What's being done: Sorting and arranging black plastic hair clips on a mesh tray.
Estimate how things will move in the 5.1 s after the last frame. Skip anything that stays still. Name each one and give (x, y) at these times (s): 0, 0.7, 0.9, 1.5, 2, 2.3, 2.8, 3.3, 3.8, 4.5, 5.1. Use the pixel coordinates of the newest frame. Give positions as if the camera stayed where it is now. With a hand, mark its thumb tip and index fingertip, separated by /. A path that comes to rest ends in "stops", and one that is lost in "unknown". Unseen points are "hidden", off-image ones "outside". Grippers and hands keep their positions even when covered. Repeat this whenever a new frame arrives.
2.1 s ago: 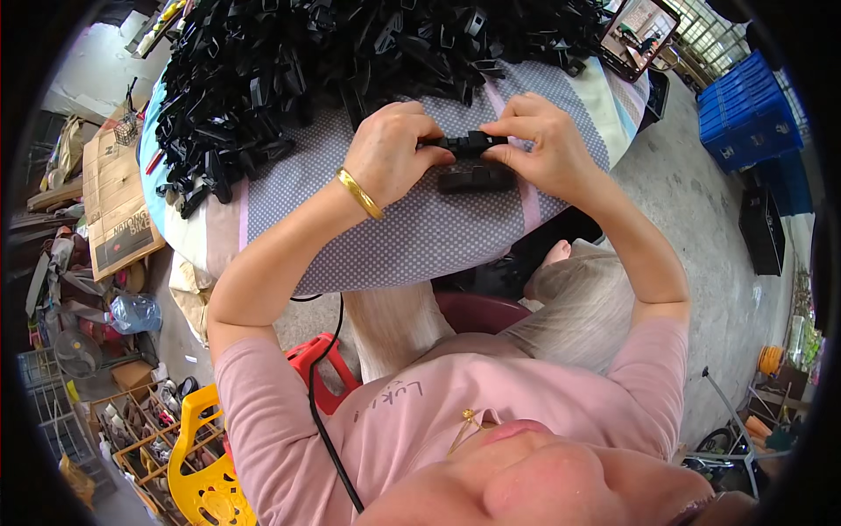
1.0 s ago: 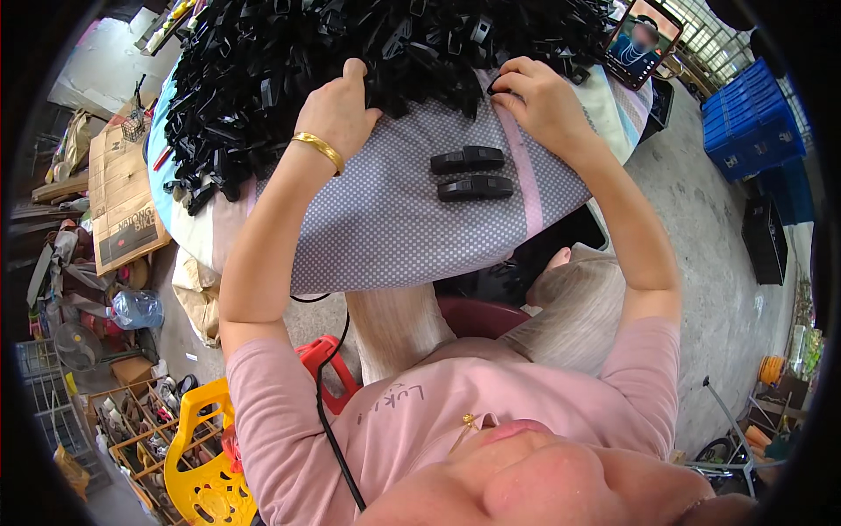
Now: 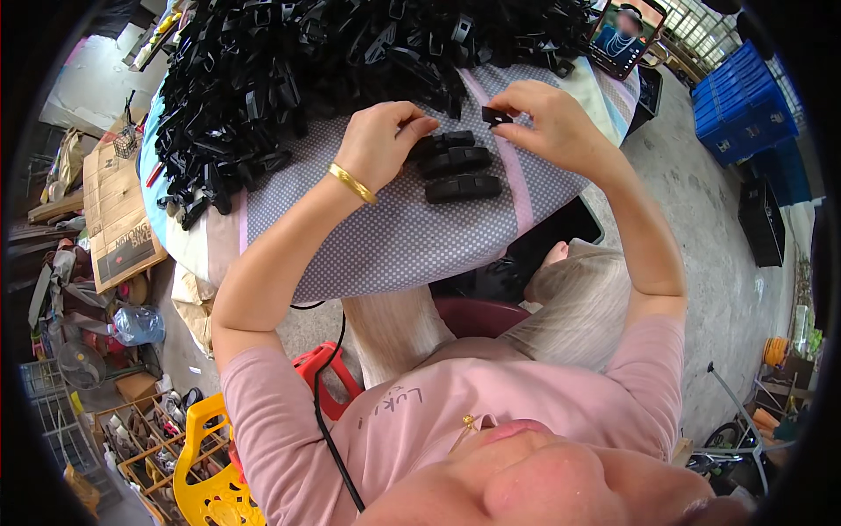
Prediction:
black plastic clip: (440, 142) (444, 140) (449, 147) (446, 140) (453, 191) stops
black plastic clip: hidden hidden hidden hidden (424, 79) (447, 126) (446, 147) (446, 149) (448, 147) (472, 194) (472, 194)
small black clip piece: (497, 116) (469, 131) hidden hidden hidden hidden hidden hidden hidden hidden hidden
small black clip piece: hidden hidden hidden hidden (465, 127) (484, 136) (491, 130) (474, 136) (484, 138) hidden hidden
left hand: (423, 125)/(424, 131) (419, 153)/(418, 137) (431, 159)/(428, 144) (400, 82)/(422, 54) (404, 91)/(414, 71) (439, 136)/(435, 117) (441, 155)/(442, 138) (443, 161)/(441, 140) (436, 163)/(429, 144) (400, 64)/(396, 49) (419, 108)/(421, 80)
right hand: (498, 128)/(492, 108) (475, 146)/(462, 123) (468, 153)/(456, 133) (445, 116)/(442, 103) (460, 138)/(456, 118) (486, 155)/(482, 136) (499, 131)/(492, 108) (478, 135)/(465, 116) (492, 149)/(484, 127) (459, 102)/(456, 74) (484, 109)/(478, 100)

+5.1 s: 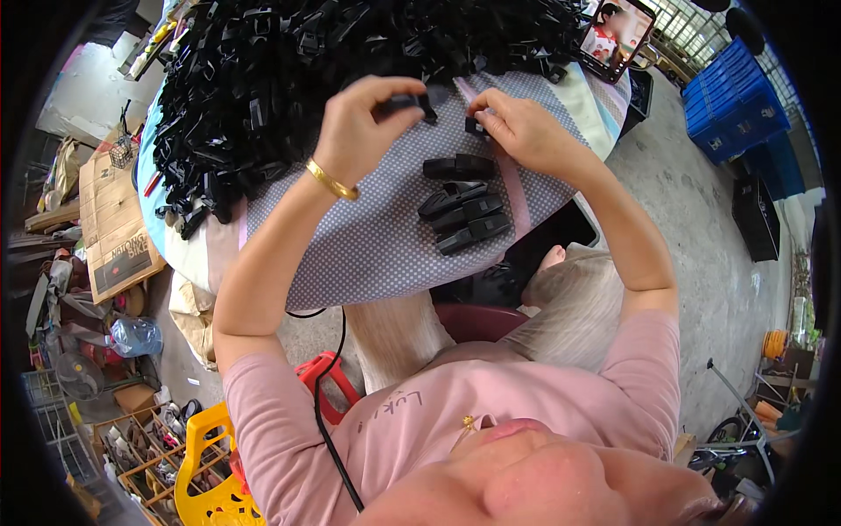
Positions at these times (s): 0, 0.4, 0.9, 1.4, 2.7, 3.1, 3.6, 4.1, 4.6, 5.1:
black plastic clip: (401, 103) (442, 146) (425, 155) (438, 146) (480, 187) stops
black plastic clip: hidden hidden hidden hidden (376, 82) (377, 78) (443, 154) (445, 151) (456, 155) (455, 163)
small black clip piece: (476, 126) (487, 115) (474, 167) (469, 135) hidden hidden hidden hidden hidden hidden
small black clip piece: hidden hidden hidden hidden (401, 148) (410, 151) (490, 128) (473, 138) hidden hidden
left hand: (416, 116)/(417, 88) (427, 152)/(431, 136) (431, 163)/(435, 139) (430, 152)/(430, 129) (367, 94)/(363, 65) (373, 91)/(363, 68) (420, 133)/(420, 131) (422, 165)/(418, 147) (428, 148)/(418, 134) (379, 109)/(374, 96)
right hand: (479, 115)/(473, 107) (488, 130)/(483, 108) (484, 172)/(473, 152) (474, 150)/(469, 126) (443, 144)/(422, 123) (415, 160)/(406, 145) (492, 136)/(485, 120) (483, 147)/(471, 126) (463, 162)/(456, 146) (479, 77)/(472, 48)

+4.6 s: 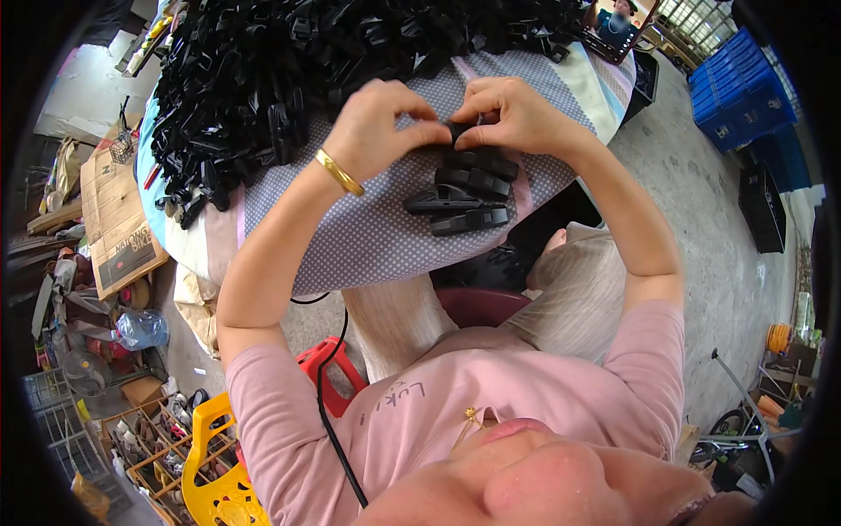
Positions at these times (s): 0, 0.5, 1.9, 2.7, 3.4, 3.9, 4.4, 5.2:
black plastic clip: (453, 133) (474, 156) stops
black plastic clip: hidden hidden (425, 134) (445, 120) (471, 128) (467, 127) (464, 138) (464, 138)
black plastic clip: hidden hidden hidden hidden hidden hidden (455, 104) (432, 103)
small black clip piece: hidden hidden (492, 97) (475, 109) hidden hidden hidden hidden
left hand: (427, 128)/(417, 115) (377, 91)/(371, 78) (417, 124)/(425, 103) (428, 135)/(422, 120) (450, 139)/(448, 124) (451, 135)/(448, 125) (431, 114)/(448, 85) (428, 124)/(431, 86)
right hand: (464, 142)/(456, 126) (480, 57)/(472, 28) (495, 102)/(484, 86) (482, 121)/(475, 100) (477, 70)/(470, 55) (516, 39)/(512, 26) (478, 93)/(467, 90) (488, 97)/(480, 77)

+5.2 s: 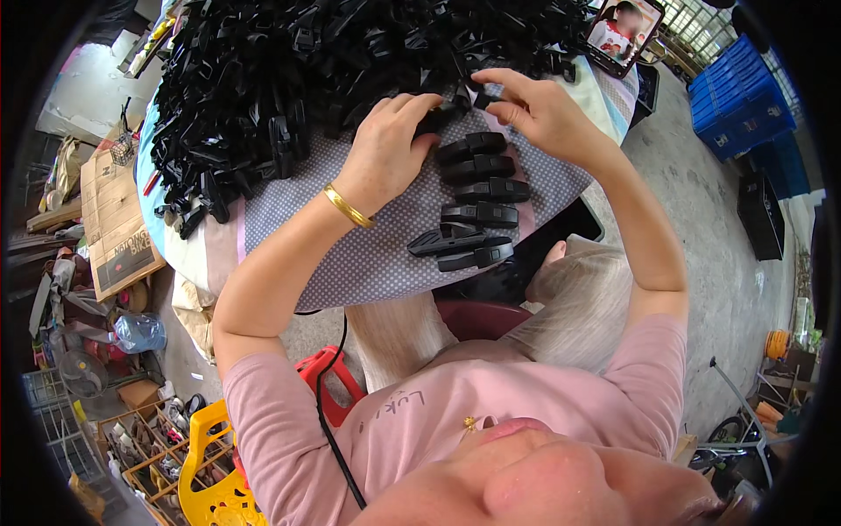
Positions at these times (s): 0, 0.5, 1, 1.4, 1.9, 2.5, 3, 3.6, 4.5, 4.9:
black plastic clip: (438, 118) (446, 129) (454, 129) (450, 141) stops
black plastic clip: hidden hidden hidden hidden (409, 72) (448, 100) (458, 112) (472, 163) stops
small black clip piece: hidden hidden hidden hidden (481, 106) (508, 94) (487, 102) hidden hidden hidden
small black clip piece: hidden hidden hidden hidden hidden hidden hidden hidden (466, 88) (470, 138)
left hand: (433, 139)/(436, 100) (427, 140)/(423, 119) (437, 137)/(432, 124) (393, 76)/(406, 56) (395, 79)/(399, 53) (431, 109)/(433, 89) (441, 116)/(435, 105) (426, 45)/(415, 23) (390, 112)/(375, 69) (388, 108)/(429, 87)
right hand: (493, 112)/(485, 92) (484, 118)/(477, 98) (482, 128)/(472, 107) (470, 142)/(465, 125) (483, 111)/(477, 87) (506, 111)/(501, 90) (488, 115)/(483, 95) (466, 90)/(466, 61) (479, 91)/(459, 72) (487, 138)/(465, 133)

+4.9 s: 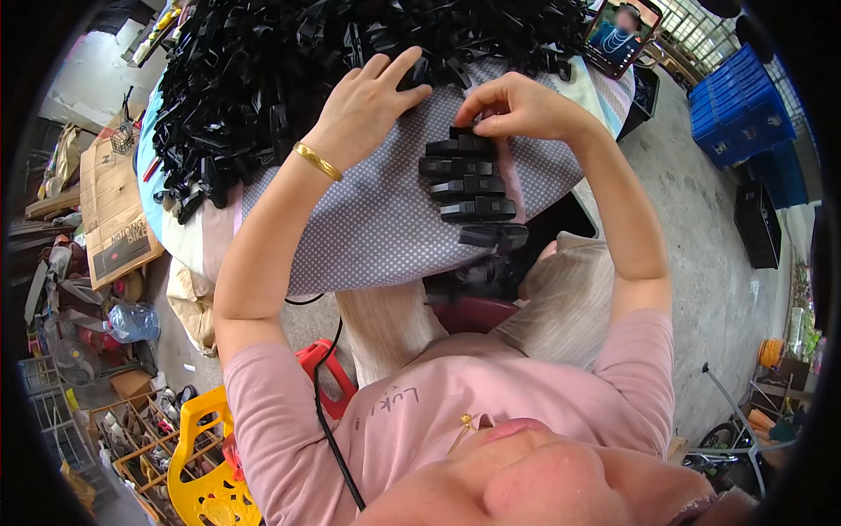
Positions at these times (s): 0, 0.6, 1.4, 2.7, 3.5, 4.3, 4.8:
black plastic clip: (415, 72) (429, 122) (441, 118) (451, 165) stops
black plastic clip: hidden hidden hidden (443, 107) (456, 132) (443, 127) (447, 160)
small black clip piece: (464, 131) (489, 93) (464, 107) hidden hidden hidden hidden
small black clip piece: hidden hidden hidden (486, 90) (475, 135) hidden hidden
left hand: (386, 100)/(425, 81) (417, 128)/(413, 106) (422, 133)/(412, 116) (426, 120)/(439, 82) (438, 122)/(437, 107) (430, 135)/(427, 116) (308, 116)/(261, 88)
right hand: (480, 131)/(460, 126) (491, 110)/(485, 90) (472, 118)/(462, 98) (488, 98)/(484, 79) (481, 144)/(470, 127) (469, 130)/(461, 112) (474, 157)/(471, 144)

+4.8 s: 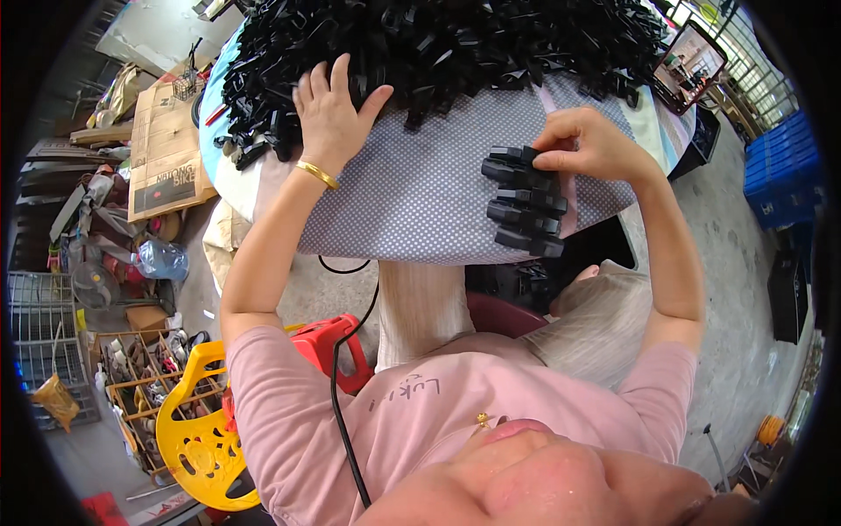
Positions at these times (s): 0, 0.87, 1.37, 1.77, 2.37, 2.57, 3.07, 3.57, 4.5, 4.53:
black plastic clip: (519, 156) (522, 208) stops
black plastic clip: hidden hidden (447, 110) (470, 136) (491, 161) (496, 163) (499, 185) stops
black plastic clip: hidden hidden hidden hidden hidden hidden (403, 113) (472, 153) (478, 161) (481, 162)
small black clip piece: hidden hidden (518, 158) (537, 146) (525, 160) hidden hidden hidden hidden hidden
small black clip piece: hidden hidden hidden hidden hidden hidden (501, 110) (536, 123) hidden hidden
left hand: (387, 92)/(346, 56) (470, 110)/(449, 56) (442, 124)/(439, 102) (466, 147)/(480, 114) (475, 168)/(470, 155) (481, 171)/(479, 155) (420, 116)/(395, 104) (461, 156)/(453, 141) (454, 172)/(455, 148) (440, 167)/(438, 139)
right hand: (539, 163)/(538, 151) (531, 116)/(524, 90) (530, 168)/(513, 146) (545, 159)/(533, 136) (531, 174)/(522, 150) (518, 171)/(508, 150) (511, 128)/(504, 101) (536, 132)/(531, 107) (500, 165)/(494, 145) (503, 167)/(497, 149)

